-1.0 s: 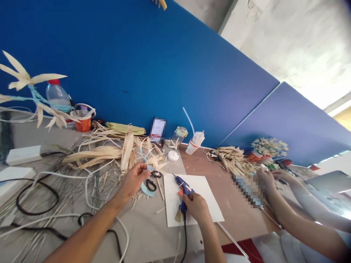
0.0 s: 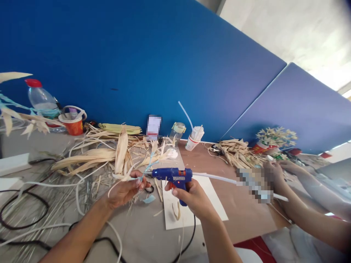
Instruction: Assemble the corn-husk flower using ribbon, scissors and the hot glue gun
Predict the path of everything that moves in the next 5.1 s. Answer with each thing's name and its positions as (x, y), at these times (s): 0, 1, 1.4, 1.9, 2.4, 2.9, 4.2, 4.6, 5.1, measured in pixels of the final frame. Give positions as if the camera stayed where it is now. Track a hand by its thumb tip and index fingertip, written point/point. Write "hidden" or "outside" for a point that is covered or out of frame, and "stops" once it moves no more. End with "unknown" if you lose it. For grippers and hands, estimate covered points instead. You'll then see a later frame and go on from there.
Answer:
blue hot glue gun: (175, 178) (170, 186) (169, 185) (169, 186) (171, 188) (173, 187) (178, 184) stops
right hand: (172, 190)/(169, 188) (169, 197)/(166, 188) (169, 198)/(166, 184) (169, 198)/(166, 186) (171, 200)/(168, 185) (173, 199)/(170, 190) (175, 196)/(173, 191) stops

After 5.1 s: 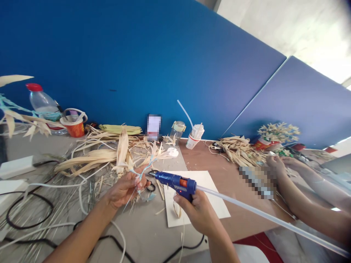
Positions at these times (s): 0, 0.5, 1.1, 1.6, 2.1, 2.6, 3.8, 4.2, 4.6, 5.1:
blue hot glue gun: (179, 183) (179, 181) (180, 181) (186, 180) (175, 182) (175, 183) (171, 184) (177, 183) (174, 184) (168, 185)
corn-husk flower sprig with blue ribbon stem: (145, 167) (146, 165) (146, 166) (149, 167) (153, 168) (148, 166) (148, 169) (146, 168) stops
left hand: (142, 180)/(144, 179) (143, 180)/(147, 174) (150, 181)/(146, 183) (150, 176)/(149, 171) (148, 181)/(149, 179) (144, 174)/(143, 178) (146, 178)/(143, 182) (144, 177)/(147, 178) (142, 177)/(147, 175) (140, 177)/(148, 171)
right hand: (177, 195)/(174, 190) (177, 193)/(174, 188) (177, 192)/(176, 190) (182, 189)/(182, 193) (173, 193)/(172, 189) (174, 194)/(171, 189) (171, 196)/(168, 188) (175, 194)/(173, 193) (172, 197)/(169, 195) (166, 199)/(164, 189)

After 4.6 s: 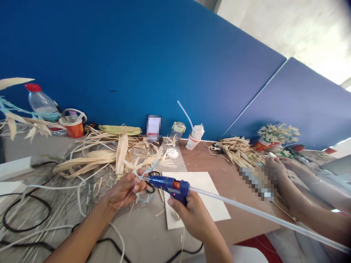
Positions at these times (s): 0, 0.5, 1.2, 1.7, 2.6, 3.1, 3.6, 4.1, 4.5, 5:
blue hot glue gun: (173, 186) (167, 187) (169, 189) (168, 190) (169, 190) (185, 188) (197, 184) (191, 187) stops
corn-husk flower sprig with blue ribbon stem: (145, 169) (145, 170) (145, 171) (144, 172) (145, 172) (146, 170) (145, 164) stops
left hand: (141, 178)/(147, 177) (139, 179)/(147, 173) (139, 181)/(148, 173) (140, 182)/(148, 173) (139, 181)/(147, 174) (139, 179)/(146, 177) (142, 177)/(148, 174) (146, 175)/(146, 168) stops
right hand: (171, 199)/(169, 197) (166, 201)/(163, 191) (167, 203)/(166, 194) (167, 202)/(166, 194) (167, 202)/(165, 192) (179, 200)/(176, 200) (198, 186)/(196, 196) (191, 181)/(186, 182) (147, 176)/(151, 179) (147, 177)/(146, 171)

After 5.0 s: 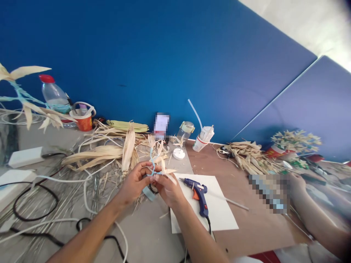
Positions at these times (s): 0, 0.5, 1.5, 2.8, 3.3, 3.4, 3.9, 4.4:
left hand: (155, 177)/(152, 165) (155, 178)/(153, 167) (157, 180)/(155, 168) (156, 180)/(155, 169) (156, 179)/(155, 168) (156, 178)/(154, 168) (153, 176)/(151, 175) (151, 172)/(149, 173)
right hand: (155, 177)/(153, 171) (156, 179)/(153, 172) (155, 176)/(157, 179) (156, 176)/(156, 177) (156, 175)/(154, 175) (156, 174)/(156, 175) (152, 175)/(153, 178) (161, 171)/(161, 169)

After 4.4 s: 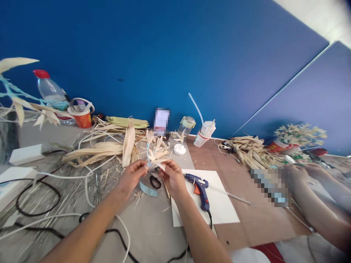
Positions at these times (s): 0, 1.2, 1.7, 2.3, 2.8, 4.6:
corn-husk flower sprig with blue ribbon stem: (151, 157) (145, 155) (144, 155) (150, 157) stops
left hand: (151, 168)/(150, 168) (150, 166)/(148, 169) (142, 159)/(144, 160) (147, 164)/(149, 166) (148, 168)/(150, 170) (147, 163)/(148, 168)
right hand: (161, 166)/(161, 164) (148, 173)/(153, 165) (148, 171)/(149, 172) (149, 170)/(147, 169) (148, 175)/(151, 179) (151, 174)/(150, 175)

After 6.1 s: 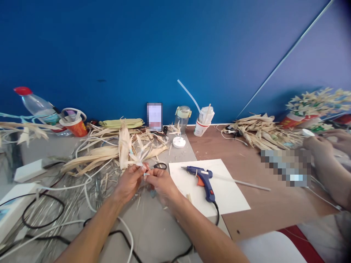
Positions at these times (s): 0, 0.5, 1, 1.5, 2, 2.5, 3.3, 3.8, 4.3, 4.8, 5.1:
corn-husk flower sprig with blue ribbon stem: (141, 159) (148, 157) (145, 159) (147, 158) (144, 155) (146, 157) (140, 157) (140, 157) (139, 156) stops
right hand: (144, 176)/(147, 179) (147, 177)/(152, 176) (143, 179)/(150, 179) (147, 176)/(148, 180) (146, 177)/(152, 178) (147, 173)/(149, 175) (147, 175)/(151, 173) unknown

